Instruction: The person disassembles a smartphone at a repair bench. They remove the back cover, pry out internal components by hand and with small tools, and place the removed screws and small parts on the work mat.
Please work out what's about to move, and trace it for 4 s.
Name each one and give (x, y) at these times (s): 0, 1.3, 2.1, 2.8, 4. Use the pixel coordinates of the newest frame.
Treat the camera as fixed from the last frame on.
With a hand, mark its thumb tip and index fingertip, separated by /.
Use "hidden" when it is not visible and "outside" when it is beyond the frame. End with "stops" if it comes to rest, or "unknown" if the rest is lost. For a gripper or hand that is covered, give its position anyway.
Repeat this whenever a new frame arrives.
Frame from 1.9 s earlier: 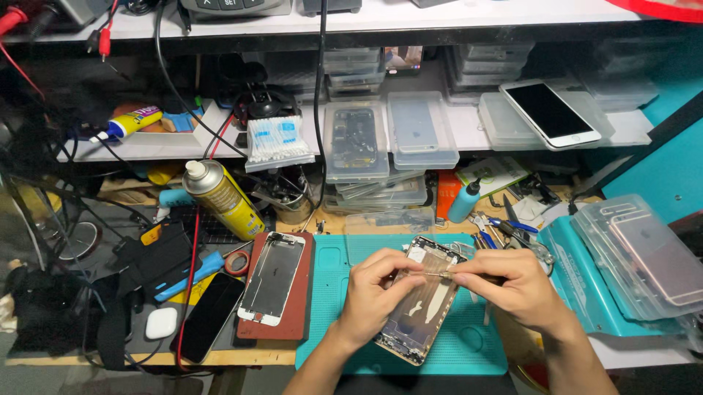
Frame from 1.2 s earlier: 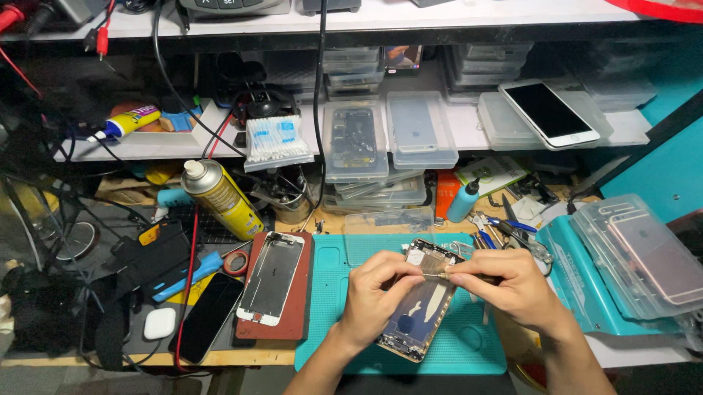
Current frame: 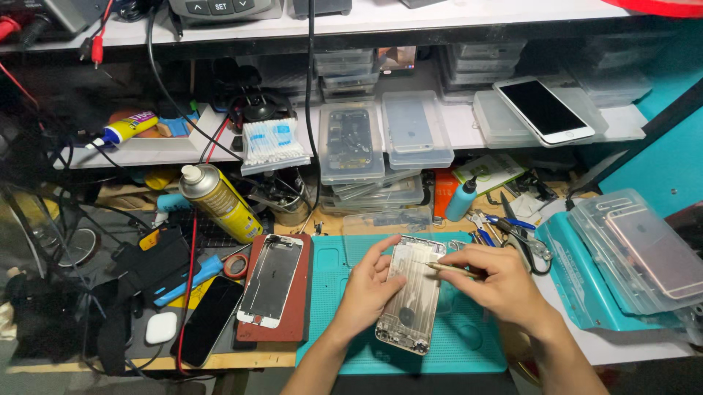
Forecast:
small brass screwdriver: (456, 270) (427, 266) (425, 262) (425, 258) (421, 263)
left hand: (405, 280)/(400, 238) (400, 277)/(394, 228) (401, 271)/(395, 224) (404, 264)/(398, 218) (397, 266)/(392, 222)
right hand: (447, 274)/(443, 264) (421, 276)/(417, 259) (415, 265)/(417, 255) (417, 266)/(421, 249) (411, 268)/(412, 251)

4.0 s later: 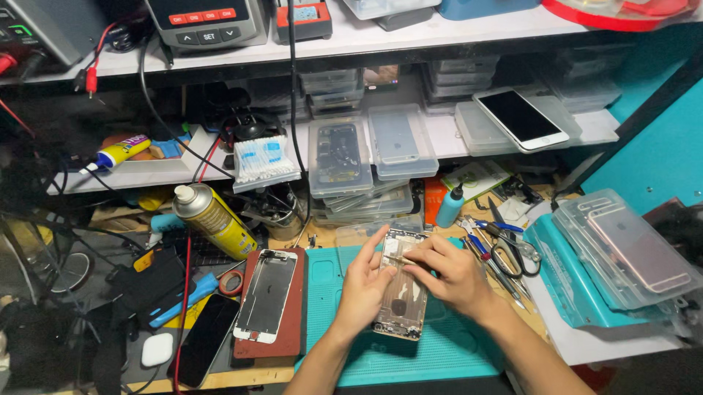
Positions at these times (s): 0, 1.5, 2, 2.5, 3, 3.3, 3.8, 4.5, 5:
gold phone back housing: (402, 285) (431, 271) (432, 261) (363, 246) (347, 247) (345, 251) stops
small brass screwdriver: (417, 264) (487, 223) (487, 219) (455, 245) (436, 264) (423, 269) (416, 274) (424, 272) (426, 269)
left hand: (394, 269)/(388, 227) (383, 265)/(400, 261) (388, 261)/(405, 256) (346, 253)/(354, 240) (350, 259)/(348, 243) (350, 262)/(350, 246) (347, 262)/(351, 248) (350, 265)/(354, 253) (347, 264)/(354, 254)
right hand: (408, 270)/(408, 253) (466, 229)/(450, 239) (473, 228)/(452, 218) (438, 246)/(442, 255) (432, 273)/(432, 267) (422, 275)/(416, 270) (418, 276)/(414, 272) (423, 282)/(424, 278) (425, 278)/(429, 275)

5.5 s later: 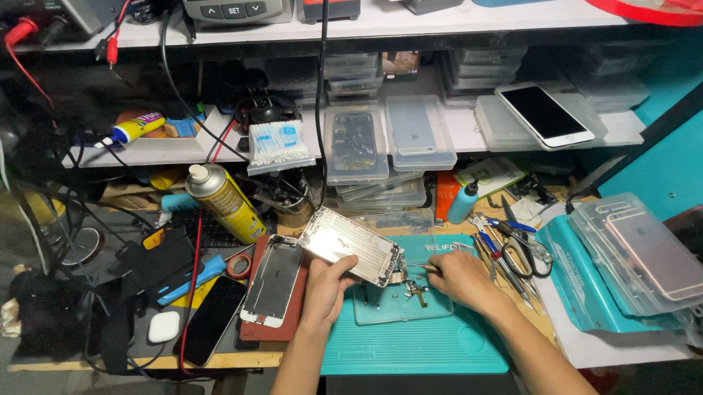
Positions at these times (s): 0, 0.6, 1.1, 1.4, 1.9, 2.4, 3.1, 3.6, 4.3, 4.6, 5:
gold phone back housing: (349, 246) (341, 246) (350, 246) (350, 242) (352, 242) (350, 243) (351, 246) (348, 249) (348, 249) (355, 248) (383, 252)
small brass screwdriver: (432, 268) (432, 259) (428, 282) (421, 280) (428, 282) (428, 281) (429, 276) (424, 281) (419, 279) (451, 247) (481, 242)
left hand: (352, 256)/(358, 247) (346, 258)/(349, 242) (354, 257)/(358, 245) (353, 253)/(360, 243) (356, 253)/(362, 242) (355, 255)/(360, 243) (355, 256)/(359, 244) (352, 259)/(356, 247) (352, 261)/(357, 249) (362, 259)/(363, 246) (392, 265)/(391, 256)
right hand: (433, 276)/(436, 273) (425, 270)/(419, 262) (426, 291)/(430, 286) (422, 292)/(416, 278) (429, 290)/(424, 283) (429, 287)/(420, 283) (432, 282)/(423, 275) (428, 288)/(419, 283) (417, 287)/(420, 283) (441, 262)/(442, 267) (463, 262)/(459, 250)

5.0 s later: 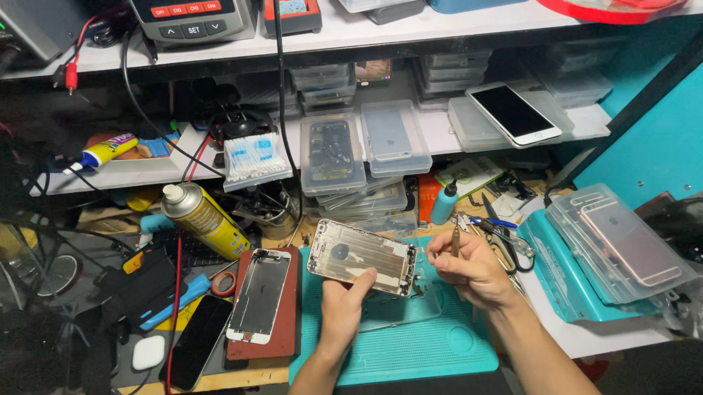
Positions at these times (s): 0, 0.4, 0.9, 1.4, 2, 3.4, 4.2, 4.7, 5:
gold phone back housing: (361, 258) (367, 261) (361, 262) (358, 265) (345, 265) (403, 294) (399, 300) (389, 269) (388, 270)
small brass screwdriver: (456, 241) (457, 247) (446, 250) (434, 255) (425, 241) (413, 263) (412, 265) (446, 236) (434, 241)
left hand: (371, 271)/(370, 261) (376, 277)/(378, 271) (373, 278)/(374, 272) (369, 282)/(372, 277) (359, 277)/(360, 268) (393, 270)/(400, 257) (388, 271)/(390, 264) (363, 257)/(365, 261) (364, 259)/(370, 269)
right hand: (440, 262)/(435, 251) (437, 266)/(429, 251) (423, 268)/(416, 256) (412, 274)/(406, 261) (398, 255)/(401, 232) (415, 265)/(406, 261) (411, 268)/(402, 261) (417, 237)/(414, 224) (411, 243)/(403, 229)

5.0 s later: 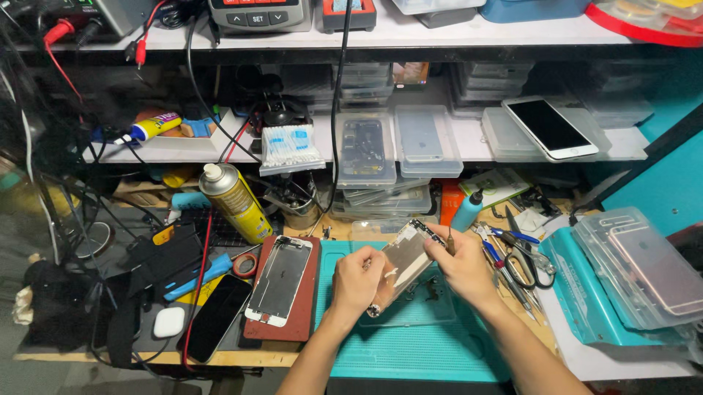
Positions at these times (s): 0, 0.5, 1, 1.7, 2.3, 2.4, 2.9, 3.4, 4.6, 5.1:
gold phone back housing: (402, 267) (402, 275) (404, 280) (401, 281) (383, 265) (379, 262) (382, 264) stops
small brass screwdriver: (450, 244) (443, 247) (443, 249) (445, 249) (457, 248) (458, 254) (452, 278) (447, 271) (443, 273) (451, 275)
left hand: (380, 254)/(384, 264) (386, 263)/(385, 258) (388, 262)/(390, 261) (386, 262)/(388, 261) (369, 251)/(372, 257) (363, 248)/(367, 253) (368, 251)/(372, 257) (369, 248)/(373, 251) stops
right hand: (427, 243)/(420, 229) (426, 248)/(420, 230) (427, 251)/(420, 232) (428, 250)/(420, 231) (452, 239)/(443, 239) (454, 250)/(453, 260) (447, 283)/(447, 276) (440, 274)/(442, 269) (435, 278)/(436, 272) (442, 281)/(442, 275)

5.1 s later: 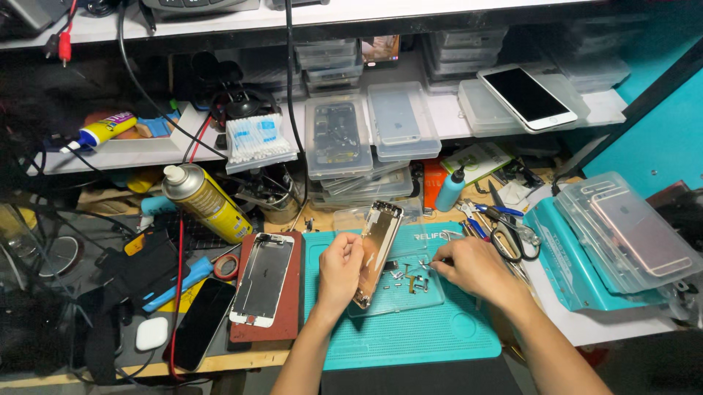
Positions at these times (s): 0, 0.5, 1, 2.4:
small brass screwdriver: (444, 261) (466, 249) (468, 254) (432, 246)
right hand: (435, 267)/(435, 262) (454, 258)/(449, 248) (457, 263)/(450, 251) (426, 253)/(432, 255)

